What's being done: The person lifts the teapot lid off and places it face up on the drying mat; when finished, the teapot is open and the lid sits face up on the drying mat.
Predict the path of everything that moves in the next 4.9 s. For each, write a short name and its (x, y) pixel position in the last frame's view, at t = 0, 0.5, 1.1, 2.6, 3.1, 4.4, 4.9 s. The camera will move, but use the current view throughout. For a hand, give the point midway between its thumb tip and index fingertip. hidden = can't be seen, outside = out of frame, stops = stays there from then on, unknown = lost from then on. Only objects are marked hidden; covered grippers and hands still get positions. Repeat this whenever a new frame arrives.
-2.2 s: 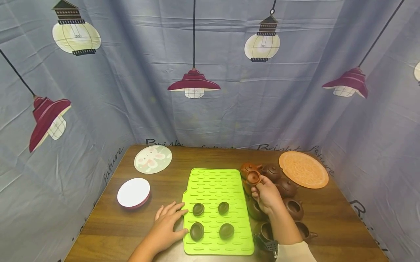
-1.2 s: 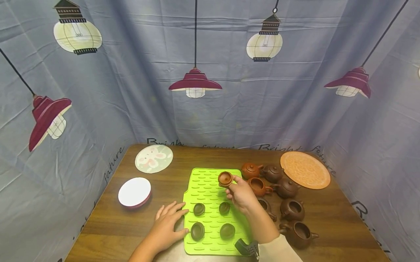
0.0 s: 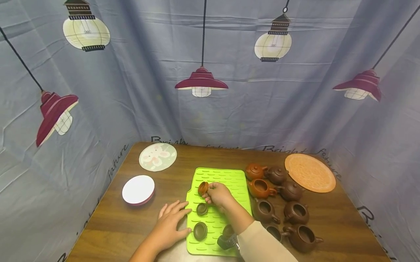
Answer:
right hand: (209, 192) (210, 193) (219, 188) (299, 185) (300, 187) (307, 188) (302, 188)

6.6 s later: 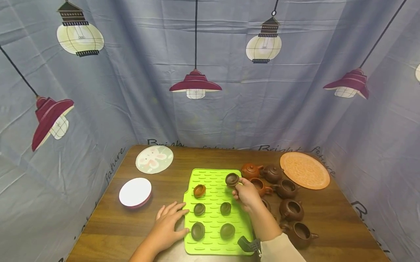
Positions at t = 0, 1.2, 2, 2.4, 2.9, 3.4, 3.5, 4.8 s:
larger dark brown teapot lid: (232, 180) (223, 190) stops
right hand: (238, 182) (231, 193) (237, 189) (249, 171) (257, 165) (255, 167) (255, 166) (251, 162)

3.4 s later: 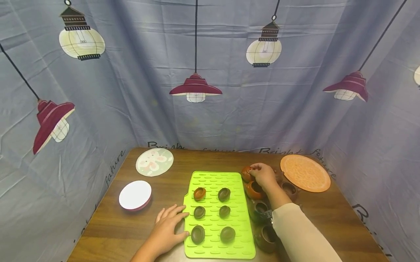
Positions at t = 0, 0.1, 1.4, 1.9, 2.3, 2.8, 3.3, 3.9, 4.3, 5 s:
small orange clay teapot lid: (250, 171) (250, 171) (246, 164) (239, 164) (224, 167) (211, 169) (204, 176) (201, 179) stops
right hand: (255, 170) (255, 169) (251, 165) (244, 165) (230, 167) (216, 169) (210, 176) (208, 180) (211, 179) (224, 167)

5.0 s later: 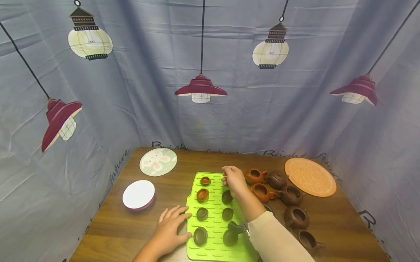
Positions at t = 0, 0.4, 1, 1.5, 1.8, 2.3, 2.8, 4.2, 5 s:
small dark brown teapot lid: (278, 176) (278, 176) (278, 176) (278, 176) (278, 176) (279, 175) (283, 172) (270, 168) (242, 169)
right hand: (228, 169) (256, 165) (284, 170) (286, 174) (284, 176) (285, 176) (290, 173) (273, 171) (247, 170)

